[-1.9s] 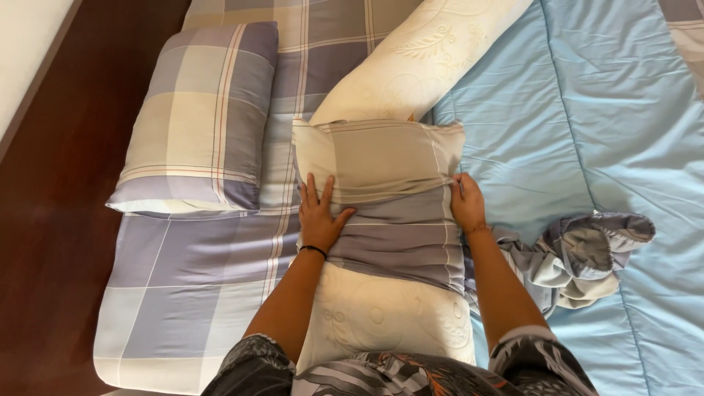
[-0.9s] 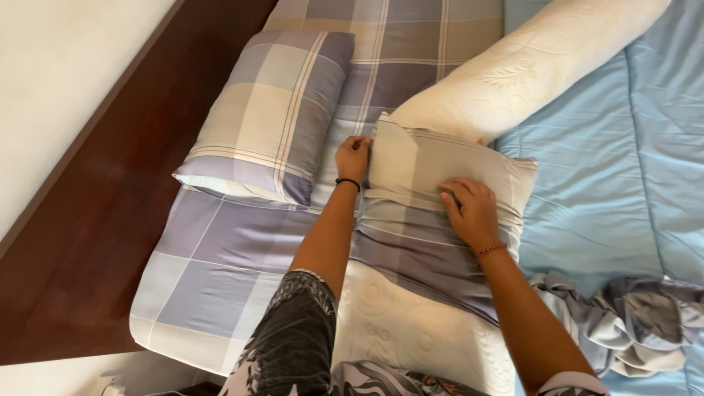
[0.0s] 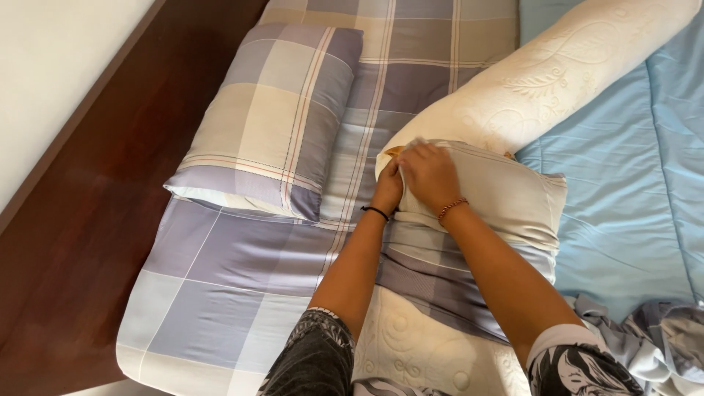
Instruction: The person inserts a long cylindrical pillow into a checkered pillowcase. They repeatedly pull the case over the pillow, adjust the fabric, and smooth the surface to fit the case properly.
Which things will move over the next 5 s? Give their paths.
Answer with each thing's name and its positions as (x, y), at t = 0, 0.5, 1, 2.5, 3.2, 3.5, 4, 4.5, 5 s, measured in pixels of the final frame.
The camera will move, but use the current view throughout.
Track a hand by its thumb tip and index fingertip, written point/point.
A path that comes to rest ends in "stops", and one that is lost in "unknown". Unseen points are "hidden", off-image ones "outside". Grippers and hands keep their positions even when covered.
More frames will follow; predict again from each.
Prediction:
checkered pillowcase: (475, 233) (458, 238) (457, 240) (467, 250) (479, 234) (477, 241) (476, 231) (470, 221) (458, 226)
cream embossed pillow: (440, 346) (425, 342) (423, 342) (431, 351) (462, 347) (456, 356) (466, 353) (458, 359) (452, 358)
left hand: (399, 169)/(407, 159) (381, 185)/(381, 182) (383, 198)/(379, 196) (381, 197)/(387, 193) (425, 236)/(423, 218) (403, 258)/(402, 257) (436, 259)/(435, 243) (406, 306)/(406, 305) (397, 298)/(392, 299)
right hand: (401, 160)/(404, 158) (410, 180)/(413, 162) (411, 189)/(409, 173) (411, 174)/(412, 170) (499, 244)/(503, 224) (494, 270)/(497, 270) (514, 264)/(520, 270) (508, 302)/(514, 311) (505, 300)/(504, 295)

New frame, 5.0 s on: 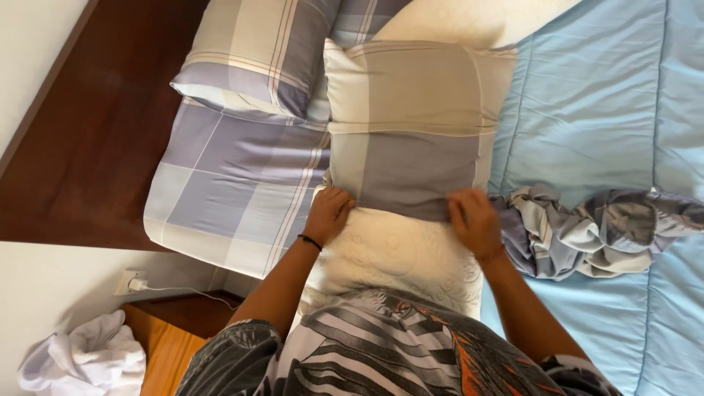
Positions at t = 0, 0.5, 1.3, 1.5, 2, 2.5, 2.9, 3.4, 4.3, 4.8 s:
checkered pillowcase: (414, 130) (413, 133) (414, 139) (418, 144) (392, 119) (313, 102) (306, 110) (303, 120) (380, 110) (367, 104)
cream embossed pillow: (396, 253) (401, 258) (400, 260) (400, 265) (382, 272) (323, 276) (324, 273) (319, 274) (363, 256) (373, 236)
left hand: (353, 202)/(348, 203) (363, 166)/(362, 162) (352, 204)/(354, 201) (347, 206)/(349, 204) (329, 170)/(328, 163) (321, 129)/(312, 113) (299, 173)/(300, 175) (287, 197)/(281, 206) (343, 186)/(333, 155) (356, 175)/(350, 158)
right hand: (450, 202)/(451, 197) (455, 184)/(456, 185) (482, 180)/(481, 180) (480, 215)/(479, 215) (427, 188)/(458, 171) (302, 188)/(321, 157) (328, 182)/(323, 177) (334, 144)/(334, 146) (374, 217)/(367, 197) (420, 170)/(412, 158)

